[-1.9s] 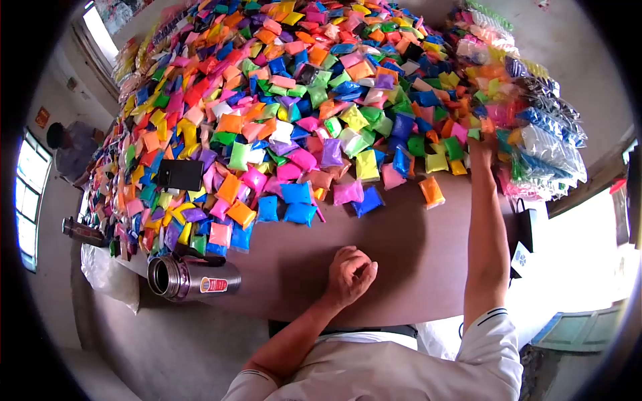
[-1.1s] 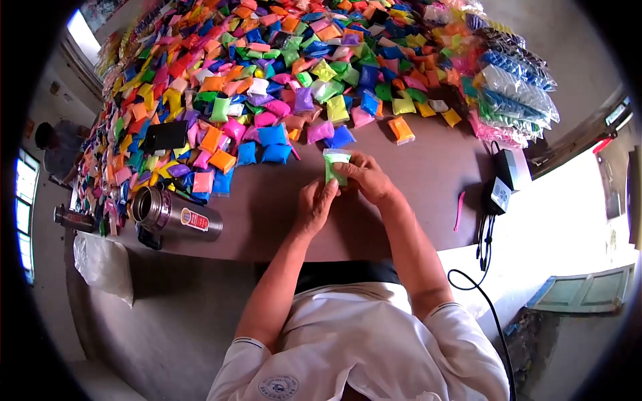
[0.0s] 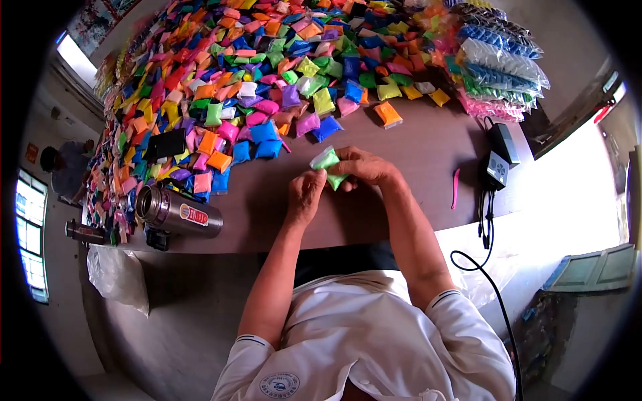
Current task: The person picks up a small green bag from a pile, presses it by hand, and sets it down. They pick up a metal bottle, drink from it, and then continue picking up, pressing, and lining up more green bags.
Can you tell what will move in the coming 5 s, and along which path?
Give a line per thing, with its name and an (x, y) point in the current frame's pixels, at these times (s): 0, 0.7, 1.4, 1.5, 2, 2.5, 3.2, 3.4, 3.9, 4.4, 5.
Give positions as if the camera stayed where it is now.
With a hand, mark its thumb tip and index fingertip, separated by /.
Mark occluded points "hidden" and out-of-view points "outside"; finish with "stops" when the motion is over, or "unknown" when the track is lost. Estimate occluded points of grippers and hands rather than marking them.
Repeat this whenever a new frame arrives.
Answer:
small light green bag: (330, 167) (335, 168) (322, 161) (321, 161) (318, 159) (319, 159) (317, 159) (317, 159) (318, 159) (331, 142) (242, 184)
left hand: (323, 171)/(325, 180) (325, 173)/(325, 186) (323, 173)/(326, 185) (323, 173)/(327, 185) (323, 173)/(328, 186) (325, 173)/(329, 188) (323, 173)/(328, 187) (323, 174)/(329, 187) (326, 174)/(330, 188) (327, 177)/(328, 188) (337, 189)/(330, 169)
right hand: (331, 172)/(325, 172) (332, 166)/(326, 164) (326, 163)/(323, 162) (324, 165)/(324, 166) (325, 155)/(324, 162) (322, 155)/(320, 161) (322, 158)/(319, 162) (322, 156)/(320, 160) (321, 158)/(317, 159) (333, 139)/(328, 134) (244, 182)/(243, 169)

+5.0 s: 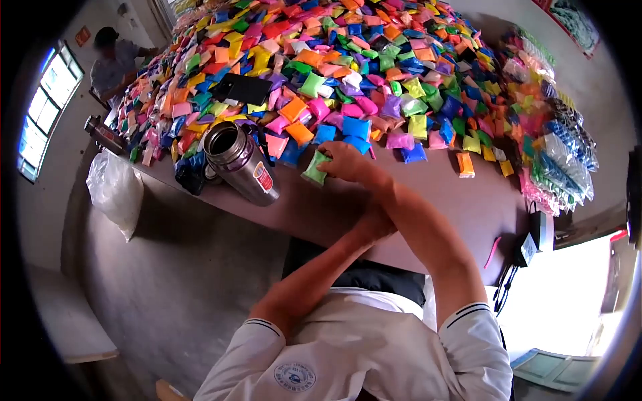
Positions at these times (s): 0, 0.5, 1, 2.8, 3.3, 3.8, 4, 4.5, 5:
steel bottle with purple collar: (243, 165) (243, 165) (243, 165) (248, 246) (175, 323) (258, 344) (272, 396) outside outside
left hand: (404, 212)/(408, 193) (406, 211)/(410, 196) (406, 214)/(401, 217) unknown
right hand: (321, 166)/(323, 152) (321, 173)/(323, 161) (255, 206)/(264, 128) (248, 241)/(251, 120) (180, 293)/(93, 206) (230, 352)/(176, 294) outside unknown

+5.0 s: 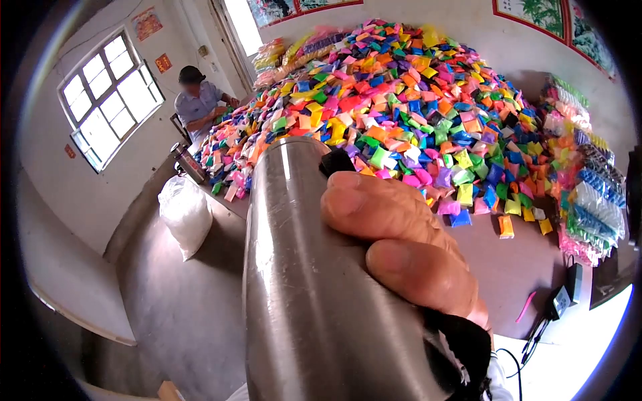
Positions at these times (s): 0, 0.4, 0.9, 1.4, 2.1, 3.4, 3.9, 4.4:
steel bottle with purple collar: (336, 311) (323, 312) (322, 328) (338, 339) (359, 364) (315, 200) (310, 204) (308, 200)
left hand: (434, 264)/(427, 264) (427, 261)/(419, 261) (412, 252)/(403, 253) (410, 249)/(399, 250) (409, 248)/(397, 249) (450, 284)/(438, 282) (444, 277)/(440, 279) (445, 278)/(445, 273)
right hand: (346, 288)/(349, 255) (351, 296)/(362, 256) (361, 313)/(381, 260) (398, 323)/(430, 259) (460, 367)/(489, 264) (315, 249)/(331, 168) (310, 232)/(322, 193) (309, 227)/(320, 186)

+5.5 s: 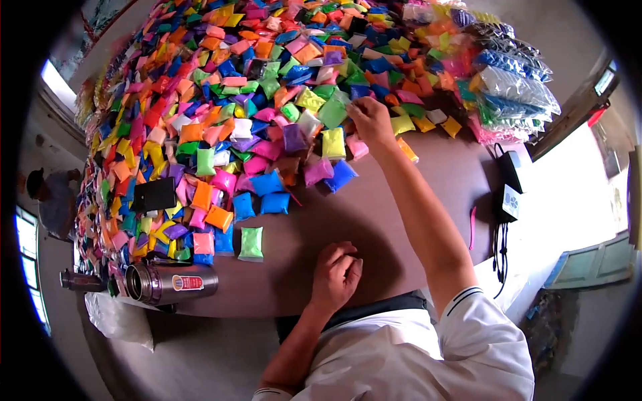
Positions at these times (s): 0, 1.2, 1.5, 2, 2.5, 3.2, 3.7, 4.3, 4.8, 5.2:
small light green bag: (333, 111) (344, 244) (346, 245) (347, 246) (349, 247) (348, 246) (348, 243) (327, 229) (280, 231) (274, 245)
right hand: (347, 109)/(348, 110) (354, 242)/(347, 244) (358, 240)/(351, 243) (353, 255)/(351, 255) (350, 263)/(351, 262) (352, 252)/(352, 259) (351, 241)/(349, 244) (335, 231)/(332, 221) (294, 238)/(288, 226) (291, 255)/(281, 242)

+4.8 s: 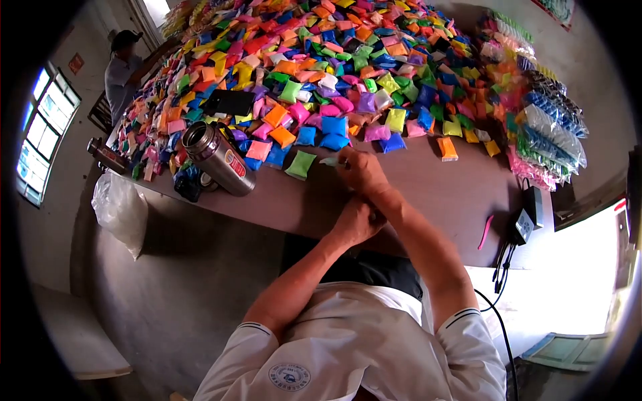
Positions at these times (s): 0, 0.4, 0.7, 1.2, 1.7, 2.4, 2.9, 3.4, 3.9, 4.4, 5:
small light green bag: (332, 160) (322, 171) stops
small light green bag: (410, 92) (410, 92) (410, 92) (410, 92) (410, 92) (410, 92) (412, 92) (410, 90) (400, 178) (386, 204) (377, 198)
right hand: (342, 169)/(342, 158) (332, 184)/(329, 169) (332, 183)/(327, 169) (340, 169)/(343, 164) (352, 160)/(357, 167) (372, 127)/(374, 128) (418, 94)/(420, 84) (411, 94)/(418, 87) (404, 170)/(401, 168) (386, 204)/(381, 199) (385, 201)/(376, 193)

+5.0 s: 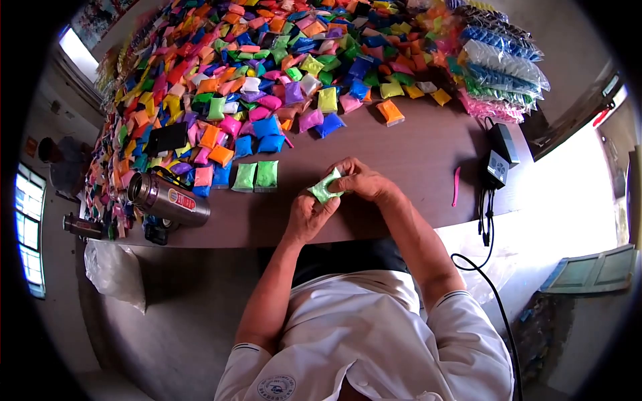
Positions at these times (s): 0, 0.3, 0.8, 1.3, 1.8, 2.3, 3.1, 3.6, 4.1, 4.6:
left hand: (336, 200)/(329, 201) (325, 190)/(329, 192) (324, 189)/(327, 191) (322, 189)/(326, 194) (333, 194)/(326, 197) (326, 188)/(326, 197) (321, 188)/(323, 197) stops
right hand: (331, 189)/(321, 183) (328, 186)/(323, 186) (328, 182)/(327, 184) (333, 191)/(325, 185) (328, 182)/(324, 176) (330, 179)/(324, 173) (327, 176)/(326, 180) (325, 179)/(327, 182) (325, 171)/(326, 181) (324, 179)/(324, 181)

